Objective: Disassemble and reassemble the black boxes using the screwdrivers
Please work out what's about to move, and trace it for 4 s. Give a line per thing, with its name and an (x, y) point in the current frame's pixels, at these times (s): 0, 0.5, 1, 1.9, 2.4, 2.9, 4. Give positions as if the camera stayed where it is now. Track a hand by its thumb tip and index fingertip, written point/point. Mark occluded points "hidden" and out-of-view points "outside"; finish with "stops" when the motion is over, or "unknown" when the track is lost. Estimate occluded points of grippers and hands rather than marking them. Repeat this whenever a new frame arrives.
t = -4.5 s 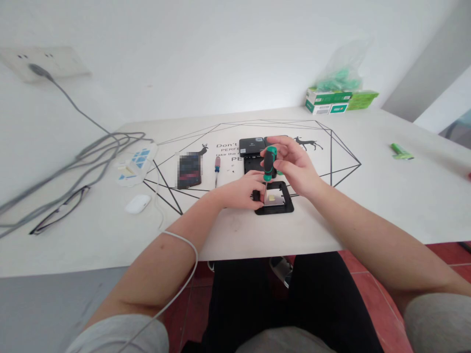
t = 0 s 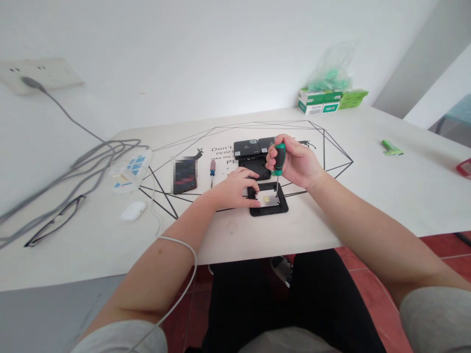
green and black screwdriver: (279, 162) (279, 161) (279, 159) (277, 159) (276, 159) (280, 152) (276, 158)
right hand: (284, 137)/(278, 145) (283, 135)/(276, 142) (283, 136)/(277, 141) (279, 143)/(274, 136) (271, 153)/(268, 139) (280, 139)/(277, 133) (271, 150)/(273, 140)

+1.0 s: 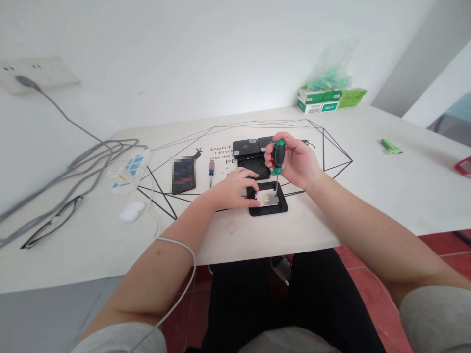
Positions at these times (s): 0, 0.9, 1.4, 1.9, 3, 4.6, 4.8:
green and black screwdriver: (278, 159) (277, 159) (275, 159) (279, 152) (276, 158) (275, 150) (280, 150)
left hand: (260, 206)/(257, 196) (259, 206)/(257, 196) (259, 206)/(257, 196) (259, 206)/(257, 196) (259, 205)/(257, 195) (261, 188)/(258, 191) (252, 181)/(251, 185)
right hand: (282, 136)/(276, 140) (278, 143)/(273, 136) (271, 152)/(267, 138) (280, 139)/(276, 133) (270, 150)/(273, 139) (280, 143)/(283, 133) (283, 142)/(288, 132)

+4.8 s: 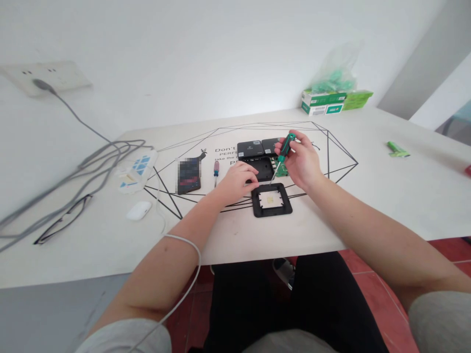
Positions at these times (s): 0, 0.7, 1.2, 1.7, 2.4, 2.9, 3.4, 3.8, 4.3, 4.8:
green and black screwdriver: (284, 151) (307, 150) (307, 150) (307, 152) stops
silver metal plate: (271, 199) (271, 199) (271, 199) (271, 199) (266, 187) (289, 187) (294, 187) (291, 189) stops
left hand: (256, 182)/(255, 186) (228, 167)/(232, 170) (241, 170)/(242, 168) (269, 210)/(267, 198) (264, 195)/(262, 183) (266, 210)/(263, 195) (257, 209)/(255, 196) (257, 193)/(254, 191) (254, 185)/(255, 181) (253, 184)/(253, 183)
right hand: (288, 143)/(292, 133) (310, 140)/(315, 136) (306, 155)/(306, 146) (288, 149)/(287, 144) (265, 182)/(273, 185) (288, 185)/(288, 180) (295, 184)/(293, 181) (291, 192)/(291, 184) (289, 192)/(297, 183) (286, 177)/(288, 172)

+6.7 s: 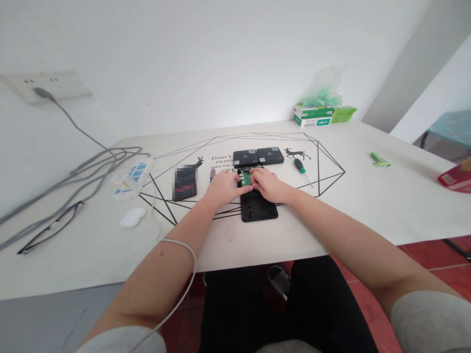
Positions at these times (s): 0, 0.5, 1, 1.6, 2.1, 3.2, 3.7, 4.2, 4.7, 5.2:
silver metal plate: (283, 198) (283, 198) (283, 198) (283, 198) (283, 198) (286, 198) (280, 191) (258, 202) (257, 204) (255, 205)
left hand: (249, 187)/(239, 186) (246, 186)/(237, 187) (247, 186)/(238, 186) (246, 186)/(238, 186) (243, 186)/(239, 185) (239, 181)/(239, 183) (226, 177)/(227, 181) (223, 182)/(226, 182) (229, 181)/(226, 184) (227, 181)/(228, 184)
right hand: (255, 184)/(254, 187) (254, 186)/(256, 175) (260, 185)/(268, 182) (262, 184)/(271, 184) (264, 186)/(268, 181) (283, 208)/(284, 193) (287, 199)/(278, 188) (266, 209)/(259, 202) (264, 211)/(258, 205) (261, 213)/(256, 207)

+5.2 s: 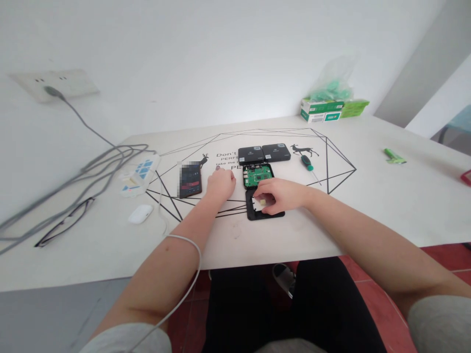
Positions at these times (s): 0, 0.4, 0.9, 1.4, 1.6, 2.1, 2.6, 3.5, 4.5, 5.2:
green and black screwdriver: (307, 163) (307, 163) (304, 163) (303, 163) (288, 157) (279, 156) (277, 157) (277, 157) (268, 158) (254, 167)
left hand: (232, 178)/(232, 181) (231, 177)/(233, 181) (242, 173)/(244, 174) (249, 183)/(249, 184) (248, 185)/(251, 184) (249, 185)/(253, 183) (250, 186)/(254, 181) (248, 188)/(256, 179) (252, 193)/(258, 187) (248, 199)/(252, 198)
right hand: (266, 211)/(262, 204) (265, 213)/(261, 205) (279, 164)/(281, 161) (298, 166)/(304, 155) (284, 160)/(289, 145) (276, 159)/(282, 142) (272, 161)/(279, 145) (272, 162)/(279, 145) (264, 168)/(266, 141) (251, 175)/(249, 151)

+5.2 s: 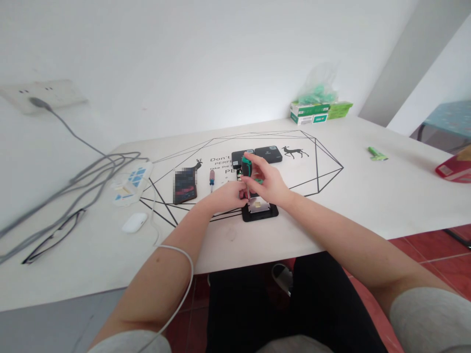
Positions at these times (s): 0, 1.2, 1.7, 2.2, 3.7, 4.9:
green and black screwdriver: (247, 171) (232, 172) (251, 169) (245, 175) (249, 168) (248, 168)
right hand: (244, 178)/(241, 156) (233, 168)/(223, 166) (238, 164)/(248, 162) (248, 168)/(234, 154) (244, 165)/(248, 158) (237, 166)/(239, 157)

